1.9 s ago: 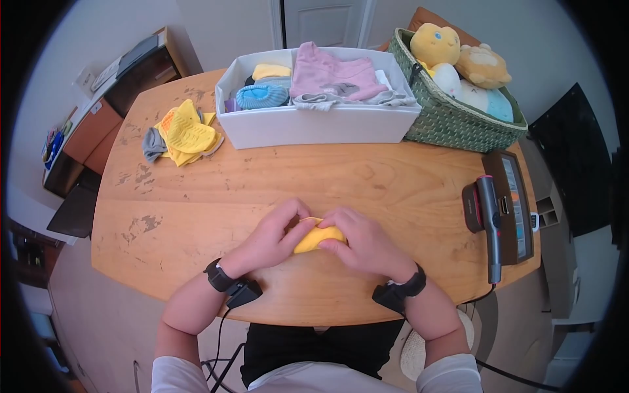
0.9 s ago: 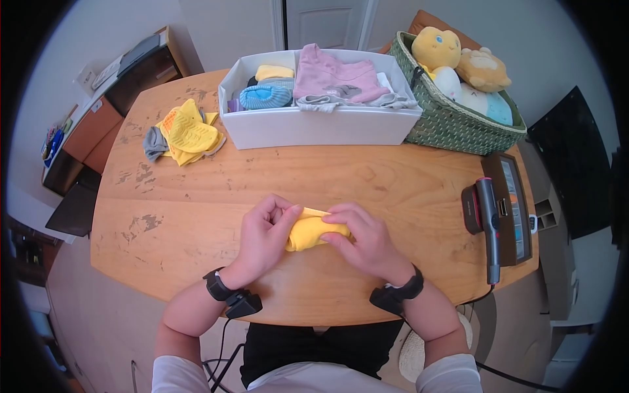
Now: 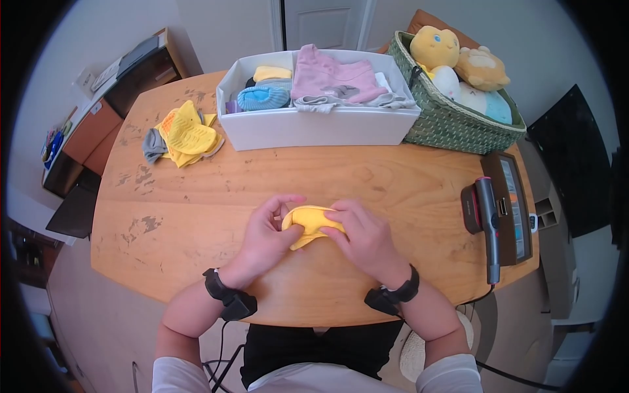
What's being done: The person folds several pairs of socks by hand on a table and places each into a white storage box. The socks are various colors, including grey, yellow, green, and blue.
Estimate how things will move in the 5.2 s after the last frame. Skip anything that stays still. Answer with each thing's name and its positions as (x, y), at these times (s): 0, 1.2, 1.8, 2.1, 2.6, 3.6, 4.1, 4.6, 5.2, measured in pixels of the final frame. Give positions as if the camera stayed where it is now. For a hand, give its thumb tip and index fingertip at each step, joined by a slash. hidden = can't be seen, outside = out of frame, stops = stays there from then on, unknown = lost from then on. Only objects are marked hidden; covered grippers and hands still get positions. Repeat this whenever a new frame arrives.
rolled pair of yellow socks: (311, 223) (315, 231) (316, 233) (316, 230) (315, 220) (321, 211) (325, 214) (323, 216) (247, 52)
left hand: (304, 227)/(303, 200) (316, 231)/(324, 221) (313, 243)/(315, 220) (312, 240)/(317, 216) (315, 234)/(314, 205) (309, 221)/(289, 208) (312, 227)/(313, 206) (318, 231)/(320, 216) (241, 66)/(235, 44)
right hand: (326, 229)/(334, 215) (337, 241)/(332, 214) (337, 228)/(335, 220) (337, 218)/(336, 206) (330, 232)/(328, 209) (339, 222)/(341, 194) (332, 228)/(332, 199) (332, 227)/(333, 203) (334, 212)/(332, 196)

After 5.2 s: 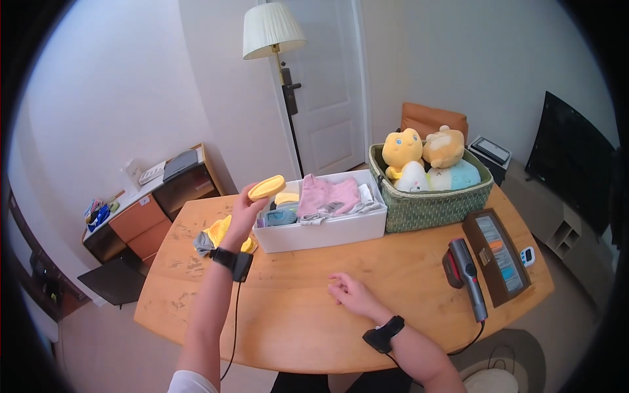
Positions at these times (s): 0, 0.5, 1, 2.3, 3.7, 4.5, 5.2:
rolled pair of yellow socks: (266, 188) (285, 194) (280, 198) stops
yellow sock with logo: (220, 231) (220, 231) (220, 231) (216, 235) (315, 308) (314, 302) (319, 302)
left hand: (263, 199)/(259, 183) (278, 201)/(274, 193) (270, 198)/(273, 196) (208, 228)/(213, 233) (314, 291)/(321, 297) (315, 300)/(318, 291) (315, 301)/(320, 293)
right hand: (330, 287)/(330, 278) (329, 293)/(329, 286) (329, 295)/(329, 287) (328, 296)/(328, 290) (348, 280)/(349, 274) (342, 277)/(341, 270) (354, 269)/(348, 267)

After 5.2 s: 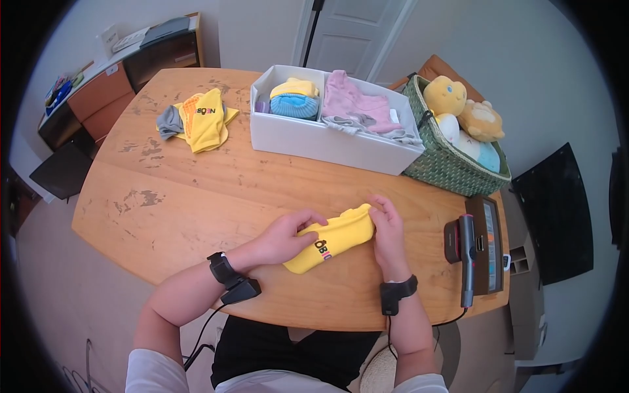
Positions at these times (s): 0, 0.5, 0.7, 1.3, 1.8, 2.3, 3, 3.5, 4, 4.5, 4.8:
yellow sock with logo: (328, 242) (343, 229) (343, 217) (358, 241) (354, 248) (366, 218) stops
yellow sock with logo: (205, 120) (205, 120) (205, 120) (205, 120) (205, 120) (206, 118) (292, 220) (312, 229) (296, 218) (307, 216) (316, 219)
left hand: (315, 235)/(323, 224) (315, 233)/(320, 214) (306, 222)/(310, 201) (326, 284)/(329, 275) (327, 284)/(332, 275) (202, 145)/(198, 132) (270, 176)/(292, 181) (290, 182)/(305, 187) (282, 176)/(300, 183) (306, 209)/(310, 187) (311, 217)/(314, 190)
right hand: (372, 207)/(365, 201) (383, 201)/(381, 192) (384, 203)/(388, 190) (369, 213)/(365, 206) (367, 210)/(371, 203) (349, 220)/(355, 203) (342, 232)/(341, 212) (332, 238)/(334, 207) (345, 226)/(346, 215) (332, 241)/(338, 225) (336, 242)/(344, 235)

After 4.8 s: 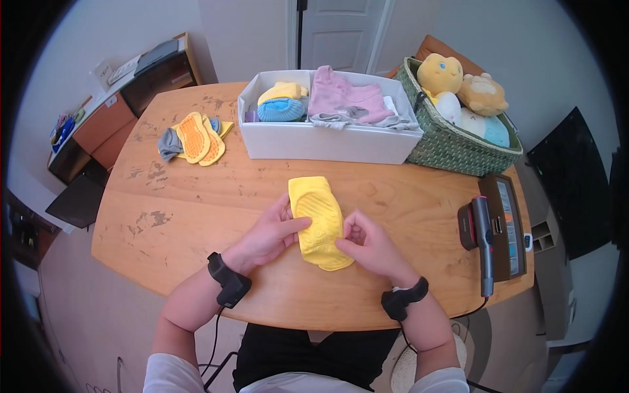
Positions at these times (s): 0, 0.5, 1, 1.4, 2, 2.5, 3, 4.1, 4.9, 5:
yellow sock with logo: (336, 263) (336, 263) (336, 263) (336, 263) (336, 263) (336, 263) (336, 263) (314, 213) stops
left hand: (308, 219)/(310, 191) (304, 218)/(301, 188) (304, 222)/(294, 183) (294, 211)/(283, 174) (311, 224)/(316, 204) (313, 234)/(320, 214) (311, 221)/(315, 211) (308, 207)/(316, 198) (310, 210)/(312, 190) (306, 207)/(306, 186)
right hand: (337, 242)/(345, 234) (344, 241)/(346, 235) (344, 238)/(349, 232) (330, 260)/(327, 250) stops

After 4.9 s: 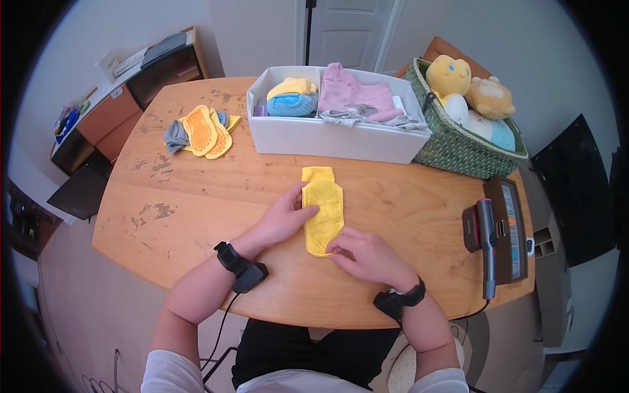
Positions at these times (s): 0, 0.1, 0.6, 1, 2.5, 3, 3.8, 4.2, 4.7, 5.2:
left hand: (317, 207)/(320, 187) (314, 203)/(314, 182) (309, 193)/(319, 183) (309, 192)/(320, 192) (319, 258)/(316, 253) (321, 250)/(317, 245) (322, 252)/(321, 247) (322, 259)/(320, 253) (321, 246)/(319, 243) (325, 251)/(323, 245)

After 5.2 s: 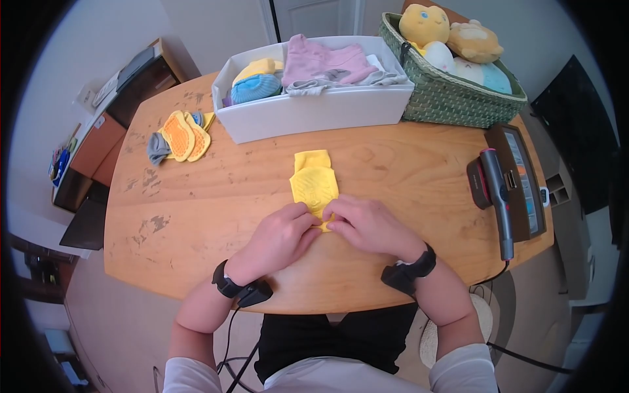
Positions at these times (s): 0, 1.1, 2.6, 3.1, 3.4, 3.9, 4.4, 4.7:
yellow sock with logo: (314, 192) (316, 207) (321, 218) (320, 219) (320, 220) (324, 224) (322, 231) (322, 231)
yellow sock with logo: (314, 191) (315, 195) (319, 206) (319, 213) (320, 218) (322, 222) (322, 230) (321, 230)
left hand: (317, 233)/(314, 227) (313, 230)/(312, 219) (314, 230)/(315, 217) (315, 230)/(315, 213) (316, 228)/(311, 212) (313, 225)/(306, 214) (318, 237)/(306, 228) (317, 237)/(306, 227)

